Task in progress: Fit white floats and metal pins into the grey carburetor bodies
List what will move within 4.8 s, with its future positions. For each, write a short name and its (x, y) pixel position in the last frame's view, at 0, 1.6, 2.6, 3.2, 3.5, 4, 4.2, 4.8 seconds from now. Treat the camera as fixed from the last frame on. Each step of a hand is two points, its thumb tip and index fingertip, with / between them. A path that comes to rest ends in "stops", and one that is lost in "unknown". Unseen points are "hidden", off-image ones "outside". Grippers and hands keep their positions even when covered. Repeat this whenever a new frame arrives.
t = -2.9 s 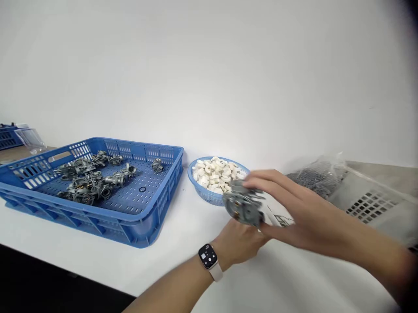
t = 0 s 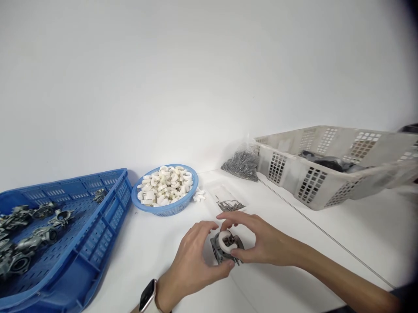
grey carburetor body: (227, 250) (235, 235) stops
pinch of thin metal pins: hidden hidden (228, 190) (230, 191) (229, 194) (227, 196) (226, 198) (228, 195)
right hand: (236, 253)/(217, 219) (235, 210)/(225, 208) (235, 196)/(230, 197) (238, 196)/(232, 196) (241, 205)/(234, 200) (239, 210)/(232, 206) (238, 202)/(232, 202) (237, 199)/(233, 198)

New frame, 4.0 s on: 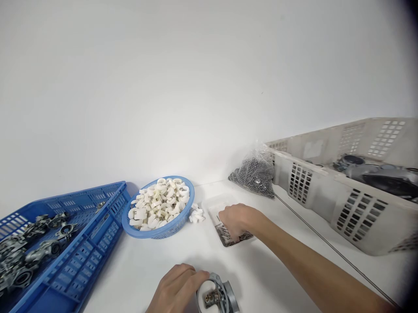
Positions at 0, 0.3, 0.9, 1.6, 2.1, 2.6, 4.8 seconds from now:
right hand: (242, 241)/(235, 233) (239, 231)/(233, 229) (238, 227)/(233, 223) (239, 225)/(234, 223) (243, 241)/(239, 228) unknown

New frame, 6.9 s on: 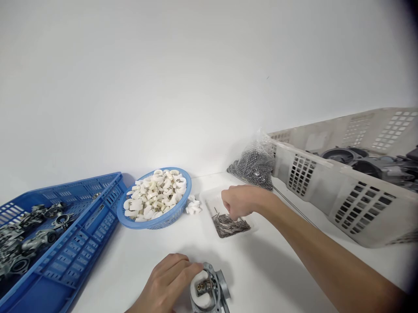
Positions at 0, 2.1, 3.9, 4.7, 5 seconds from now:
right hand: (241, 218)/(236, 215) (235, 212)/(233, 208) unknown

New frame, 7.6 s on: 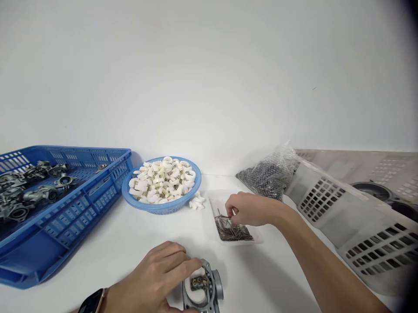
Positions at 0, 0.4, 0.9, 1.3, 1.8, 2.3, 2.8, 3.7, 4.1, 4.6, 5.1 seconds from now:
right hand: (239, 223)/(236, 222) (238, 223)/(235, 222) (238, 221)/(236, 221) (240, 222)/(237, 222) (239, 224)/(236, 222) (238, 240)/(238, 225) (246, 234)/(238, 230) (238, 223)/(238, 223) (238, 223)/(237, 223) (235, 237)/(228, 224) unknown

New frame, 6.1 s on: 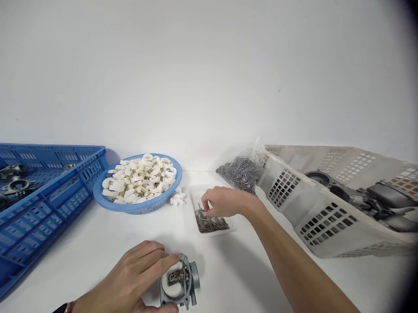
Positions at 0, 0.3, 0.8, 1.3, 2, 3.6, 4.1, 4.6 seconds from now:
pinch of thin metal pins: (206, 212) (205, 212) (205, 212) (204, 211) hidden hidden hidden (213, 181)
left hand: (173, 300)/(180, 261) (175, 303)/(179, 259) (173, 301)/(177, 258) (175, 301)/(178, 258) (176, 303)/(177, 247) unknown
right hand: (212, 217)/(210, 215) (212, 230)/(212, 217) (217, 229)/(208, 222) (215, 219)/(215, 216) (191, 219)/(195, 221) unknown

